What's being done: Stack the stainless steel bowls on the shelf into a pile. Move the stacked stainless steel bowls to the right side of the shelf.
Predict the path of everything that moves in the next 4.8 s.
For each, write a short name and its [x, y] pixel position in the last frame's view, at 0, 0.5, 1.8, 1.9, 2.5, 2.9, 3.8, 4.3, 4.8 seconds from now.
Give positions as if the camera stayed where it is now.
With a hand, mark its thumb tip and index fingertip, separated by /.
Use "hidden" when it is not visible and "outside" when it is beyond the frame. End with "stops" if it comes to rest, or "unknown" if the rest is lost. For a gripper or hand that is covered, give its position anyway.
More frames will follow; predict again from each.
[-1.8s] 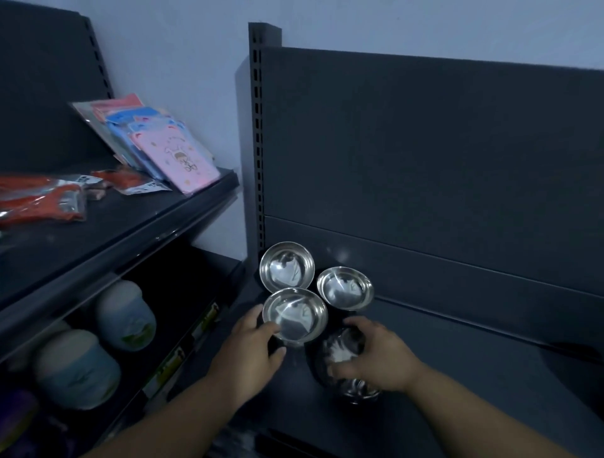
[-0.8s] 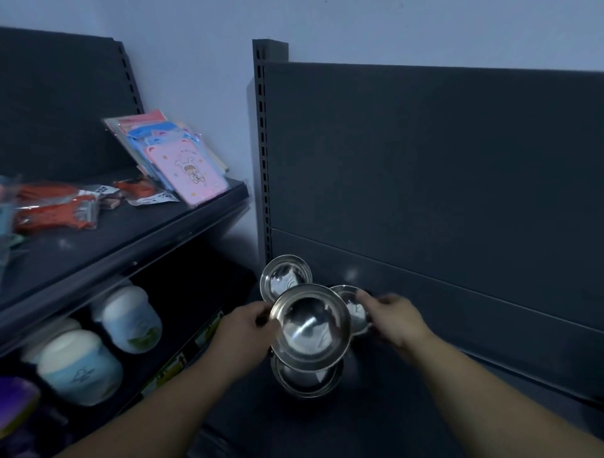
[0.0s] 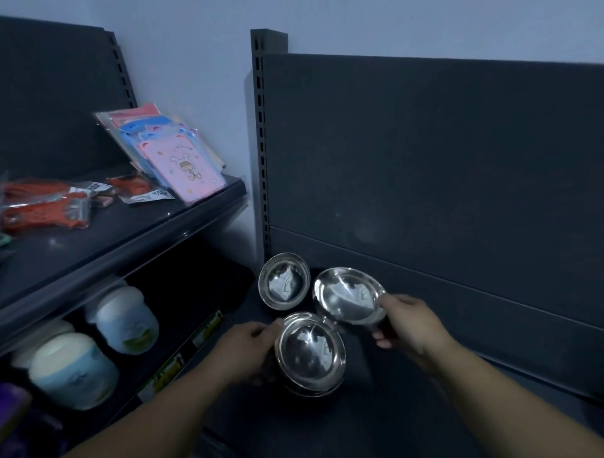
stainless steel bowl: [311, 350] [305, 384] hidden hidden hidden hidden hidden hidden hidden
stainless steel bowl: [350, 297] [318, 345] hidden hidden hidden hidden hidden hidden hidden
stainless steel bowl: [284, 281] [285, 281] [312, 335] [313, 334] [312, 334] [336, 353] hidden hidden hidden
left hand: [284, 319]/[280, 340] [267, 298]/[249, 290] [279, 326]/[278, 332] [279, 323]/[281, 317] [273, 320]/[289, 316] [301, 337]/[317, 322] unknown
right hand: [374, 299]/[369, 309] [337, 320]/[342, 330] [350, 320]/[343, 329] [350, 321]/[341, 328] [352, 324]/[335, 328] [366, 348]/[359, 342] unknown

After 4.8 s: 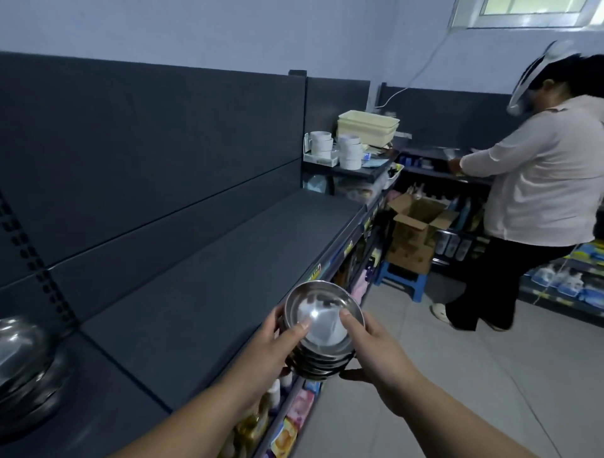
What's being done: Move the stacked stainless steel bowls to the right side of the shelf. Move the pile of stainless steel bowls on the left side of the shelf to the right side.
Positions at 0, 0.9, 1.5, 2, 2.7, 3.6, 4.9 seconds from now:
stainless steel bowl: [323, 320] [322, 201] [298, 186] stops
left hand: [316, 321]/[305, 299] [321, 200]/[319, 193] [302, 183]/[294, 179] [309, 203]/[289, 206] [311, 457]/outside unknown
right hand: [344, 307]/[339, 304] [331, 191]/[327, 194] [307, 178]/[303, 181] [318, 201]/[316, 205] [311, 376]/[268, 365] outside unknown

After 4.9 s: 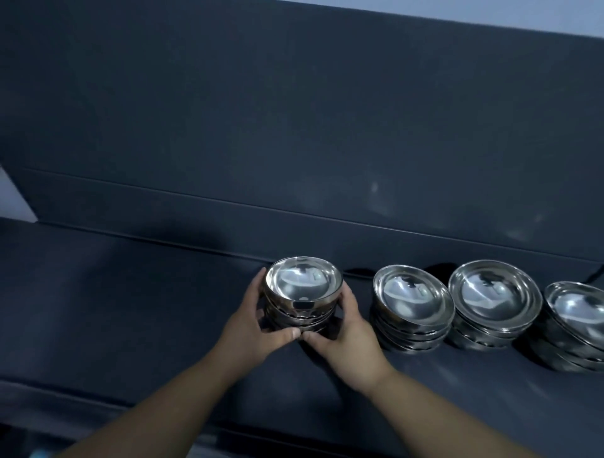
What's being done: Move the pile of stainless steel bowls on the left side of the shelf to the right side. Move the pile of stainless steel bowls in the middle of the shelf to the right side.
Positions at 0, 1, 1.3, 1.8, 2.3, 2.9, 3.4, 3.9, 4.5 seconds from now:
stack of steel bowls: [303, 295] outside outside outside outside outside stops
left hand: [303, 339]/[271, 269] outside outside outside outside outside outside unknown

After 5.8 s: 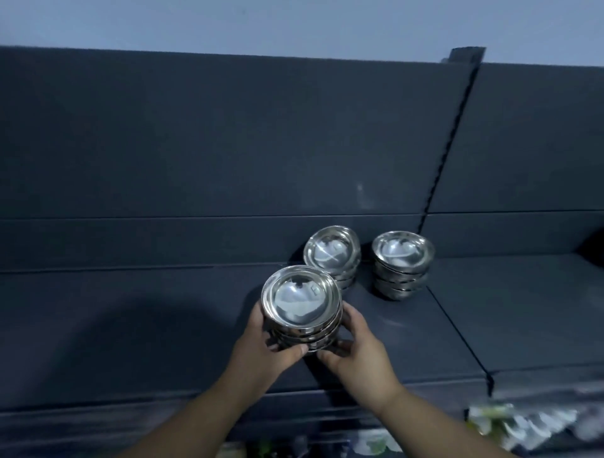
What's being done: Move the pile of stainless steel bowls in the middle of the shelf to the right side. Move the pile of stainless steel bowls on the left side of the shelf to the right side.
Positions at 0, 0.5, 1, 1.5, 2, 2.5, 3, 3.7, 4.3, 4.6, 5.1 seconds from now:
stack of steel bowls: [302, 308] outside outside outside outside outside outside stops
left hand: [307, 353]/[285, 300] outside outside outside outside outside outside outside [311, 378]/[277, 354] [287, 317]/[270, 291] [328, 304]/[316, 263]
right hand: [319, 357]/[333, 302] outside outside outside outside outside outside outside/[474, 444] [364, 337]/[354, 308] [339, 317]/[351, 279] [332, 300]/[348, 266]

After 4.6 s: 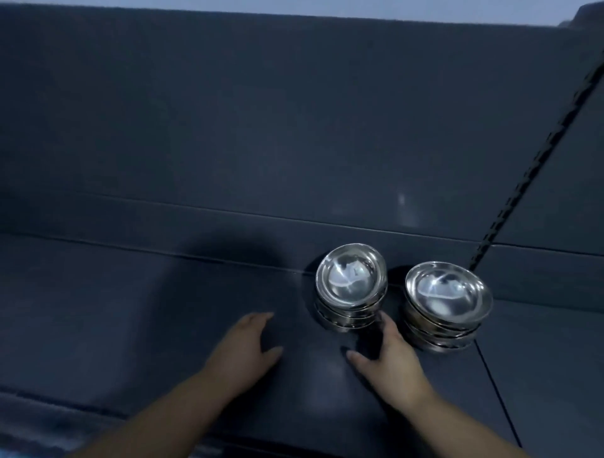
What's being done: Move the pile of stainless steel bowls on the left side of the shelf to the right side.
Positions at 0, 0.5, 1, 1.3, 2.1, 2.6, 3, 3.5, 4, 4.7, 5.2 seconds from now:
stack of steel bowls: [350, 286] [346, 293] [532, 456] outside outside outside outside stops
left hand: [283, 345]/[272, 307] [334, 342]/[331, 285] outside/[497, 427] outside outside outside outside outside outside [368, 389]/[342, 339] [427, 351]/[407, 291]
right hand: [347, 358]/[372, 311] [339, 341]/[370, 296] outside outside outside outside outside outside outside [451, 386]/[449, 376] [441, 357]/[463, 314]

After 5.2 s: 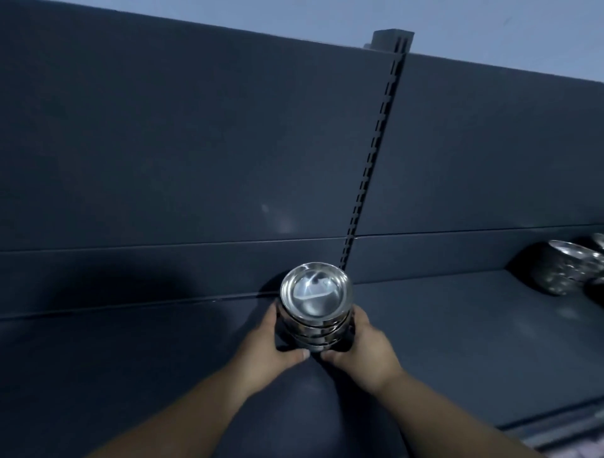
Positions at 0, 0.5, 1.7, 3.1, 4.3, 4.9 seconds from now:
stack of steel bowls: [315, 305] [385, 323] [570, 329] [569, 323] [566, 323] [588, 322]
left hand: [310, 353]/[288, 297] [390, 385]/[360, 320] [599, 384]/[546, 330] [592, 370]/[529, 302] [575, 367]/[540, 306] [602, 355]/[562, 294]
right hand: [323, 355]/[339, 307] [393, 387]/[410, 328] [595, 380]/[588, 336] [592, 367]/[573, 309] [596, 359]/[577, 299] outside/[597, 296]

